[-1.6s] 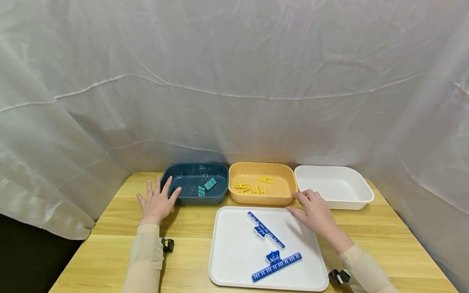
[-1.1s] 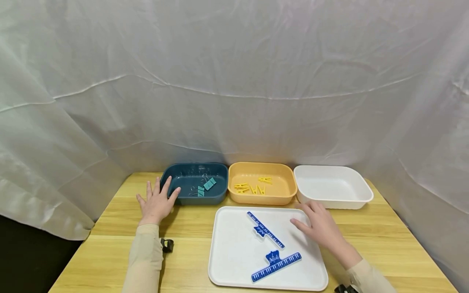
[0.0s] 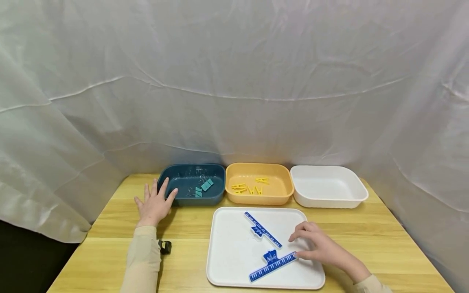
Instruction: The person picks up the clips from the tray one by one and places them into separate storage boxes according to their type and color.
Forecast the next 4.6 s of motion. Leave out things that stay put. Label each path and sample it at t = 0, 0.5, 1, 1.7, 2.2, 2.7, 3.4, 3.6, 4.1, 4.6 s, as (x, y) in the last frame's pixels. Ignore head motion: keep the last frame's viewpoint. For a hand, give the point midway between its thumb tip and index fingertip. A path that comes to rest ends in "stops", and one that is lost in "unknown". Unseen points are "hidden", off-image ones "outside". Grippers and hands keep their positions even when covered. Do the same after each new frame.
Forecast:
blue piano-key music clip: (273, 265) (273, 265) (274, 265) (274, 266) (273, 264) (269, 260) (271, 255) (272, 252) (277, 243) (286, 233)
right hand: (293, 249) (294, 257) (294, 258) (294, 259) (292, 255) (291, 253) (293, 251) (294, 248) (300, 241) (308, 233)

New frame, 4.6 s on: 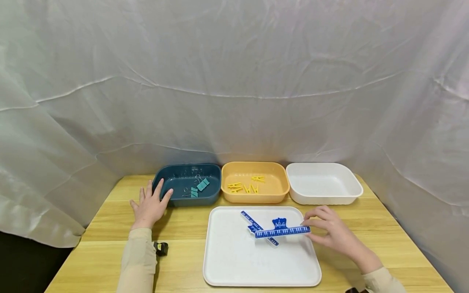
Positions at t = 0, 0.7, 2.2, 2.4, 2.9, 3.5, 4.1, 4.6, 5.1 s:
blue piano-key music clip: (282, 231) (296, 217) (327, 192) (330, 190) (332, 187) (331, 183) (328, 183) (323, 180) (318, 180)
right hand: (304, 231) (319, 219) (351, 205) (353, 204) (354, 200) (352, 195) (348, 193) (342, 189) (336, 187)

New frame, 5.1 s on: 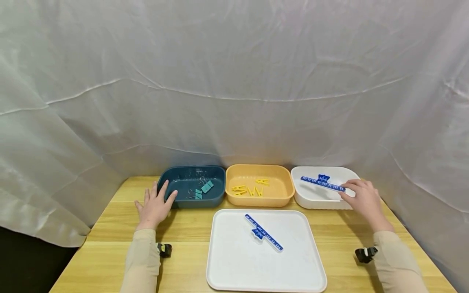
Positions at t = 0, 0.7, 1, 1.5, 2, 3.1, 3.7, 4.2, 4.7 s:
right hand: (341, 191) (335, 188) (334, 187) (333, 187) (335, 184) (335, 188) (335, 191) (333, 184) (334, 178)

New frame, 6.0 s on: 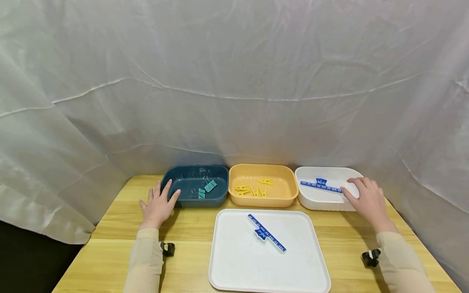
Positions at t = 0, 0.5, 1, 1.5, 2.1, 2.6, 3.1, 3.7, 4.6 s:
right hand: (346, 186) (346, 191) (342, 197) (337, 203) (322, 208) (310, 215) (297, 225) (288, 238) (281, 246)

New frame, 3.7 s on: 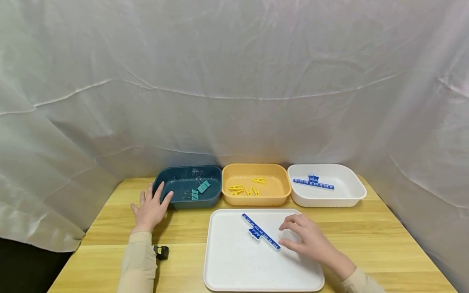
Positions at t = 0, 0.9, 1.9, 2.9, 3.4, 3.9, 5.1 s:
blue piano-key music clip: (260, 231) (260, 231) (260, 233) (261, 234) (261, 230) (262, 230) (276, 216)
right hand: (282, 236) (275, 244) (279, 245) (283, 244) (282, 237) (282, 234) (298, 221)

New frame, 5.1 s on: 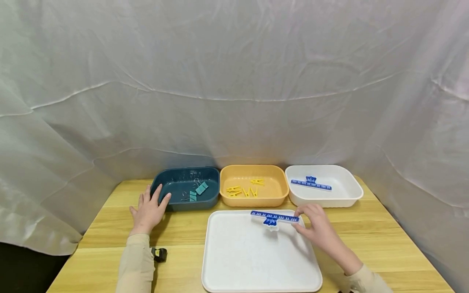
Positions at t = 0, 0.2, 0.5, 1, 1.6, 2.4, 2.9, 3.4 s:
blue piano-key music clip: (274, 216) (279, 211) (286, 206) (297, 196) (310, 190) (318, 187) stops
right hand: (295, 221) (300, 216) (308, 212) (321, 204) (332, 199) (339, 197) stops

